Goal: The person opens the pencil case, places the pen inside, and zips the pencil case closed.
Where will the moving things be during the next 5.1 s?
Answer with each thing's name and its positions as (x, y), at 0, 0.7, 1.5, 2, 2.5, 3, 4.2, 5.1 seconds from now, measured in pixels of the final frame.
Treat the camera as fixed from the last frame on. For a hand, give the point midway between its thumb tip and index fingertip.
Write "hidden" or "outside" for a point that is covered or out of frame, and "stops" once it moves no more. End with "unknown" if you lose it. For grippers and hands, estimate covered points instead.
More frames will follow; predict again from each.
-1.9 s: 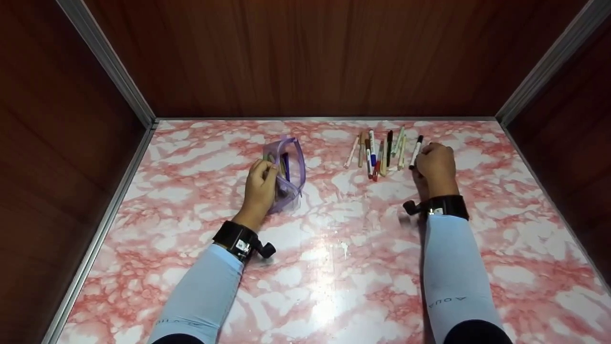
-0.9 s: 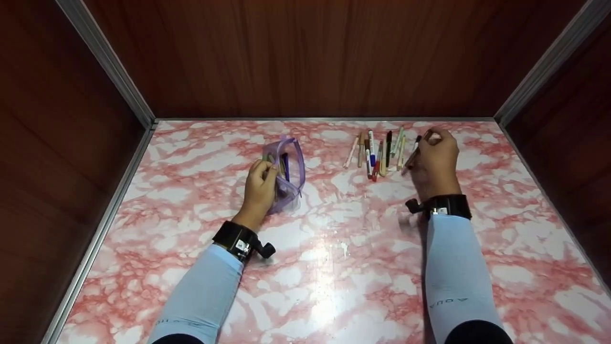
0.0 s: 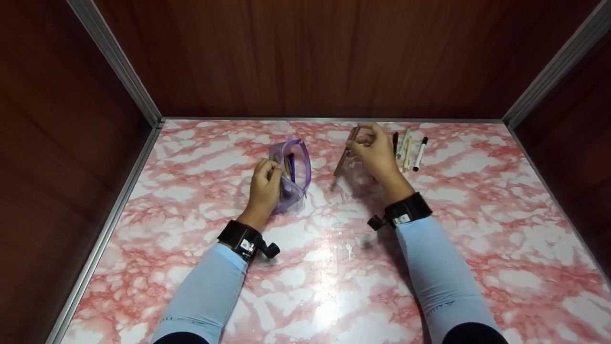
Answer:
brown pen: (347, 152) (285, 164) (290, 170) stops
white marker with black cap: (420, 154) (420, 154) (420, 154) (420, 154) (420, 154) (420, 152) (421, 156) (374, 143)
right hand: (357, 130) (296, 155) (370, 137) (416, 135) (424, 143) (423, 146) (424, 150) (388, 126)

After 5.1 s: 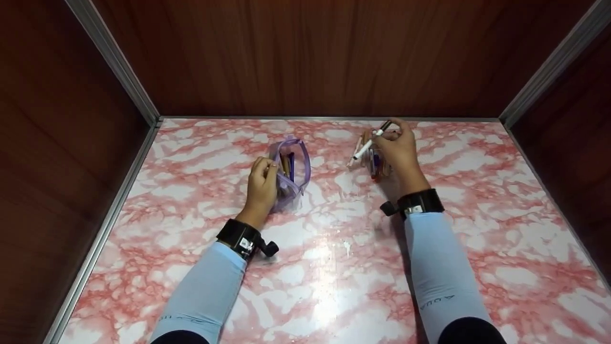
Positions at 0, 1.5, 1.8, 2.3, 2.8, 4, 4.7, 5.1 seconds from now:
white marker with black cap: (371, 141) (298, 174) stops
right hand: (385, 124) (331, 156) (362, 142) (404, 140) (409, 143) (406, 145) (414, 151) (418, 142)

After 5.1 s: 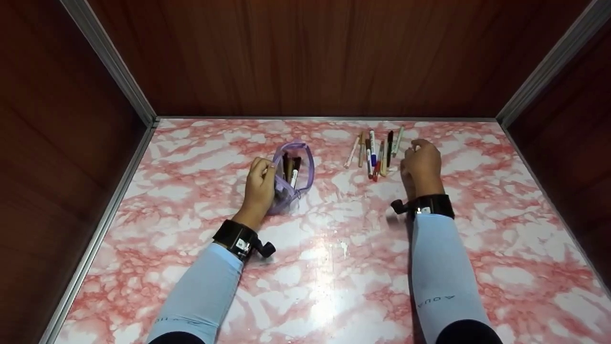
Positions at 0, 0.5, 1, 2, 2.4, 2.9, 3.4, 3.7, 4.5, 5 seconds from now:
pale yellow pen: (403, 160) (399, 154) (393, 141) (317, 159) (297, 173) (289, 172) stops
right hand: (415, 142) (412, 136) (409, 126) (333, 144) (310, 161) (313, 165) (372, 141) (390, 141) (393, 144) (400, 146)

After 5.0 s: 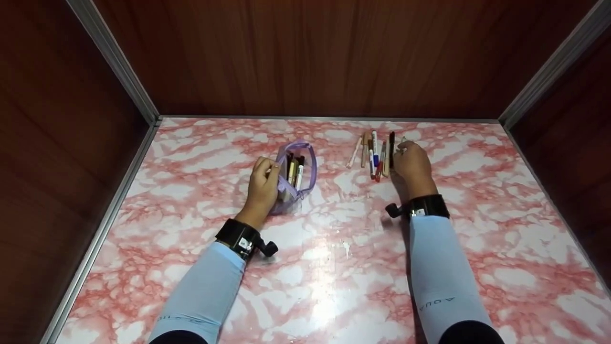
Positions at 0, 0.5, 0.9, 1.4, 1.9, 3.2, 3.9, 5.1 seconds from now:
pale green pen: (401, 146) (402, 150) (405, 152) (405, 153) (398, 156) (307, 168) (297, 174) (297, 174)
right hand: (402, 147) (407, 155) (409, 155) (410, 149) (413, 134) (322, 149) (307, 170) (396, 139)

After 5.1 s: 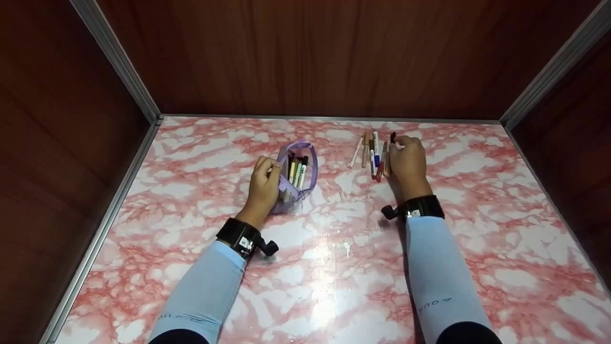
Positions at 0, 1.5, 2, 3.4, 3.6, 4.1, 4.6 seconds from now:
black pen: (392, 142) (400, 152) (402, 152) (310, 166) (300, 169) (296, 173) (296, 173)
right hand: (397, 139) (402, 149) (405, 145) (323, 154) (310, 160) (330, 156) (387, 142)

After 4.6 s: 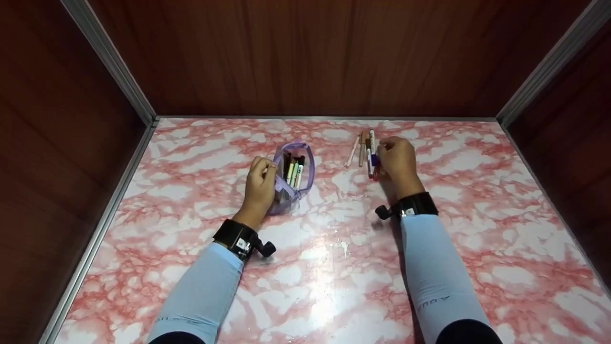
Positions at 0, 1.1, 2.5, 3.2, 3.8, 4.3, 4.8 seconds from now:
beige pen: hidden (390, 159) (391, 167) (372, 142) (312, 164) (293, 172) (288, 170)
right hand: (384, 141) (393, 146) (400, 144) (387, 127) (329, 147) (302, 173) (297, 176)

